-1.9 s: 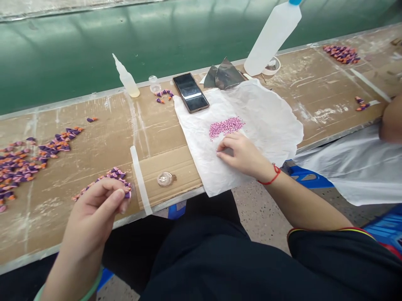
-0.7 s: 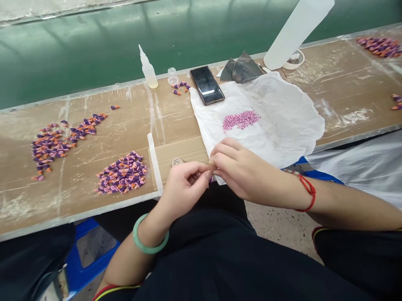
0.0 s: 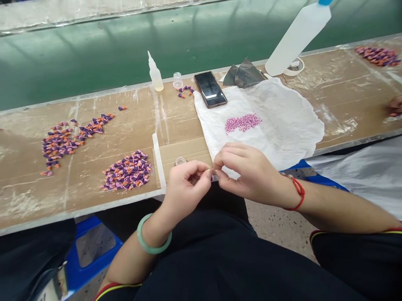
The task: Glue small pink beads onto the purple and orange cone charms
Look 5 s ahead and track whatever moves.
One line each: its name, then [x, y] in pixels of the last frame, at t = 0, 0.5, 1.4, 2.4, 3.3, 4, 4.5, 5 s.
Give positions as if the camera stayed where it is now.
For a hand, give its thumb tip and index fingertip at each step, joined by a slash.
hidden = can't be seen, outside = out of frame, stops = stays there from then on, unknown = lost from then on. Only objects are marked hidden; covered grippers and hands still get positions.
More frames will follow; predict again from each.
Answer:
purple and orange cone charm: [213, 176] [207, 177] [185, 181] [163, 179] [168, 186] [169, 187] [170, 186] [169, 173]
small pink bead: hidden hidden [199, 167] [173, 166] [177, 184] [174, 186] hidden hidden
left hand: [211, 172]/[211, 181] [207, 170]/[204, 180] [187, 176]/[185, 179] [168, 181]/[164, 180] [172, 190]/[165, 188] [173, 192]/[168, 190] [174, 190]/[169, 190] [165, 175]/[168, 172]
right hand: [216, 168]/[220, 177] [216, 169]/[216, 177] [203, 165]/[208, 170] [178, 165]/[183, 167] [180, 184]/[179, 190] [170, 191]/[178, 194] [177, 186]/[180, 193] [198, 147]/[195, 153]

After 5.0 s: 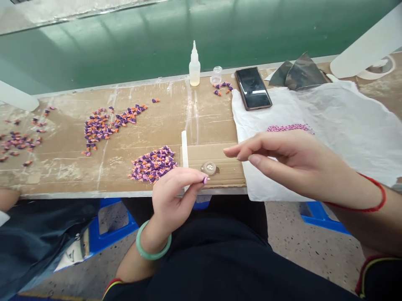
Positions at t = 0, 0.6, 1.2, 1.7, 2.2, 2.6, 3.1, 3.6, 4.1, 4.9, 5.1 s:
purple and orange cone charm: [155, 101] [153, 100] [157, 99] [192, 147] [246, 188] [267, 187] [263, 190] [261, 197] [261, 195] [212, 192] [198, 192]
small pink bead: hidden hidden hidden hidden hidden hidden hidden hidden hidden [221, 169] [209, 165]
left hand: [199, 180]/[206, 180] [152, 104]/[157, 102] [155, 105]/[154, 104] [179, 157]/[178, 149] [244, 181]/[244, 185] [268, 182]/[263, 191] [259, 184]/[255, 191] [261, 182]/[251, 193] [251, 184]/[248, 195] [221, 195]/[208, 192] [208, 196]/[202, 193]
right hand: [246, 160]/[239, 165] [271, 143]/[263, 152] [299, 146]/[290, 149] [272, 158]/[275, 162] [270, 159]/[268, 165] [270, 179]/[270, 188] [264, 181]/[261, 188] [262, 189]/[257, 191] [261, 188]/[264, 194] [224, 171]/[230, 175] [214, 164]/[222, 168]

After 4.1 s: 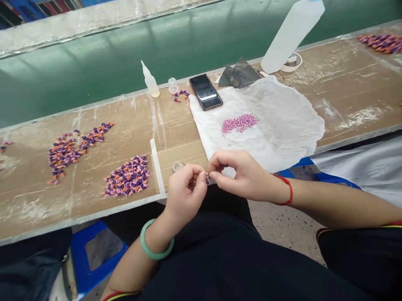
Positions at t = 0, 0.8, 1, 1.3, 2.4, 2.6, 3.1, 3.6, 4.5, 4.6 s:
purple and orange cone charm: [207, 180] [175, 188] [167, 192] [165, 191] [159, 194] [161, 193] [160, 191] [136, 172] hidden hidden
small pink bead: hidden [181, 167] [175, 165] [174, 169] [169, 191] [168, 191] hidden hidden hidden hidden
left hand: [204, 173]/[203, 183] [181, 190]/[175, 191] [174, 193]/[170, 193] [172, 193]/[168, 193] [163, 198]/[157, 195] [165, 198]/[159, 195] [164, 195]/[158, 195] [138, 174]/[137, 177] [106, 145]/[110, 145] [107, 144]/[109, 147]
right hand: [211, 174]/[214, 179] [184, 167]/[189, 170] [179, 163]/[185, 165] [179, 164]/[186, 167] [169, 193]/[173, 196] [167, 194]/[172, 199] [168, 190]/[172, 199] [195, 142]/[199, 149] unknown

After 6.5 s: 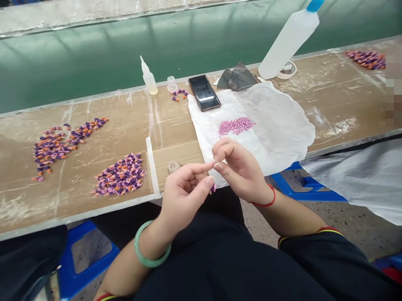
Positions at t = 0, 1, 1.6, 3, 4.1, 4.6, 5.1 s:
purple and orange cone charm: [212, 188] [205, 179] [204, 182] [163, 188] [150, 191] stops
small pink bead: [214, 164] [204, 165] [211, 167] [171, 163] [156, 188] [158, 190] hidden
left hand: [217, 177]/[217, 169] [210, 168]/[206, 173] [204, 172]/[203, 181] [167, 192]/[164, 191] [154, 196]/[148, 194] stops
right hand: [212, 164]/[217, 167] [206, 167]/[209, 170] [211, 169]/[210, 171] [176, 165]/[183, 165] [156, 192]/[164, 192] [160, 192]/[163, 197] [159, 188]/[163, 197]

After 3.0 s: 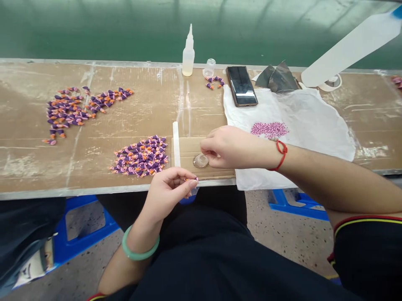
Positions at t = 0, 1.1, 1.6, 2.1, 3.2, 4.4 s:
compact pile of purple and orange charms: [141, 157] [141, 157] [141, 157] [141, 157] [153, 157] [166, 118]
small pink bead: [202, 154] [205, 178] [205, 181] hidden hidden hidden
left hand: [199, 184]/[196, 182] [204, 187]/[194, 184] [206, 188]/[197, 184] [205, 187]/[195, 183] [165, 182]/[144, 138] [178, 136]/[163, 96]
right hand: [207, 157]/[216, 159] [205, 183]/[213, 184] [208, 184]/[211, 190] [205, 179]/[211, 190] unknown

